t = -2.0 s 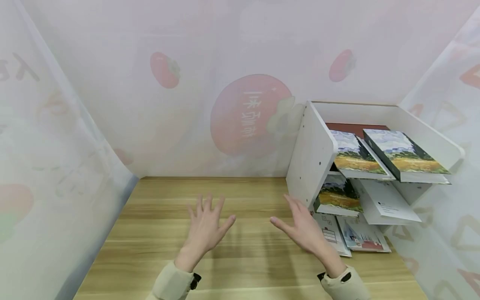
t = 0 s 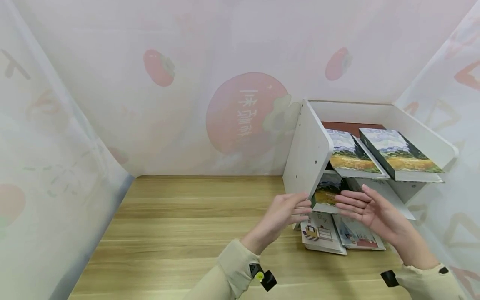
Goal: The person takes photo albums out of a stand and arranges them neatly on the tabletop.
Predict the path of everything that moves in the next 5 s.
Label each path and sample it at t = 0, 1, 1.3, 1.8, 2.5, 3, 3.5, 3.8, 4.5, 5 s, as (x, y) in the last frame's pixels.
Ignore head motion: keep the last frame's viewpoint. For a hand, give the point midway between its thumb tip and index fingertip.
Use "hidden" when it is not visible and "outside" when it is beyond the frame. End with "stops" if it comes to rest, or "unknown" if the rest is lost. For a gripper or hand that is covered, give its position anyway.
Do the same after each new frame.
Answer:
landscape-painting photo album: (353, 153) (353, 153) (353, 153) (352, 152) (354, 156) (357, 159) (358, 162) (359, 165) (364, 174) (368, 180)
left hand: (302, 194) (327, 175) (331, 173) (333, 169) (336, 173) (336, 174) (335, 173) (337, 178) (344, 190) (348, 198)
right hand: (345, 190) (364, 177) (366, 173) (367, 170) (369, 174) (371, 178) (372, 179) (375, 183) (383, 189) (387, 195)

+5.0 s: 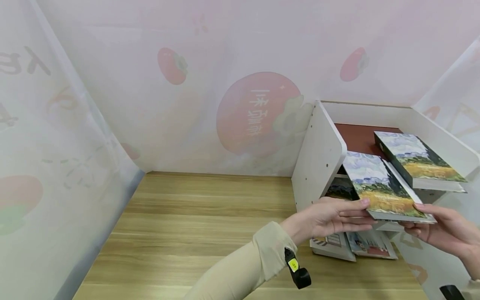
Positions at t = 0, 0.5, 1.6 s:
left hand: (361, 203) (368, 214) (366, 216)
right hand: (403, 203) (406, 207) (403, 215)

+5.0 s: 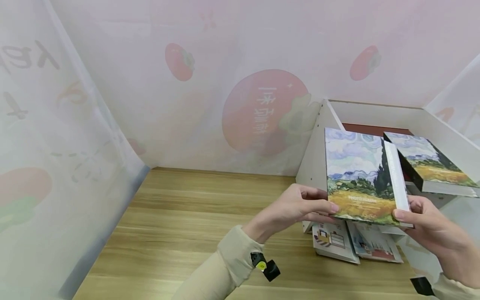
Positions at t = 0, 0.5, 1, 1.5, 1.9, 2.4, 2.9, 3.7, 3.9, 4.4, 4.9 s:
landscape-painting photo album: (364, 177) (344, 176) (320, 179) (306, 182) (296, 186) (286, 193) (280, 197) (262, 202) (258, 203) (249, 203) (238, 205)
left hand: (328, 208) (302, 207) (279, 211) (258, 212) (249, 217) (241, 224) (237, 228) (227, 231) (228, 231) (224, 226) (215, 224)
right hand: (383, 208) (363, 211) (334, 212) (318, 215) (308, 217) (299, 222) (293, 223) (272, 227) (268, 226) (258, 224) (246, 223)

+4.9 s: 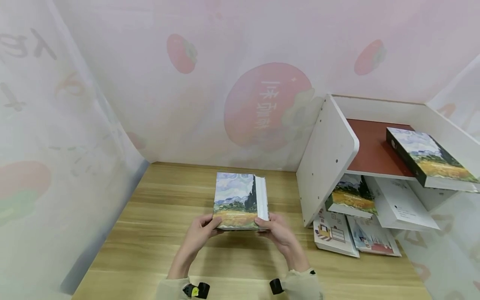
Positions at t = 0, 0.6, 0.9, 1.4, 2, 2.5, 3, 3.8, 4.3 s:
landscape-painting photo album: (241, 201) (227, 207) (225, 207) (216, 201) (205, 198) (195, 195) (185, 194) (180, 193) (180, 195)
left hand: (218, 220) (205, 220) (202, 219) (193, 213) (181, 208) (170, 205) (160, 204) (154, 203) (151, 207)
right hand: (248, 218) (235, 219) (232, 219) (227, 216) (217, 213) (211, 211) (202, 211) (196, 208) (197, 212)

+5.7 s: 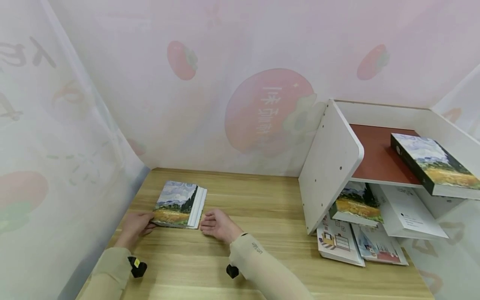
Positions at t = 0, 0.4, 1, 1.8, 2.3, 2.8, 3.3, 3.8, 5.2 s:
right hand: (199, 216) (207, 214) (224, 213) (246, 217) (272, 218) (290, 222) (321, 230) (358, 228) (471, 191)

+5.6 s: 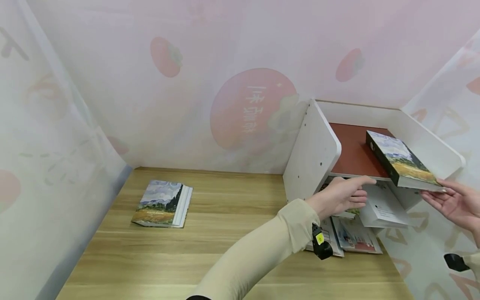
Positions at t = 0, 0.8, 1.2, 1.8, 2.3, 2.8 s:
landscape-painting photo album: (401, 160) (392, 163) (388, 164) (386, 165) stops
left hand: (363, 180) (371, 176) (377, 176) (376, 176) stops

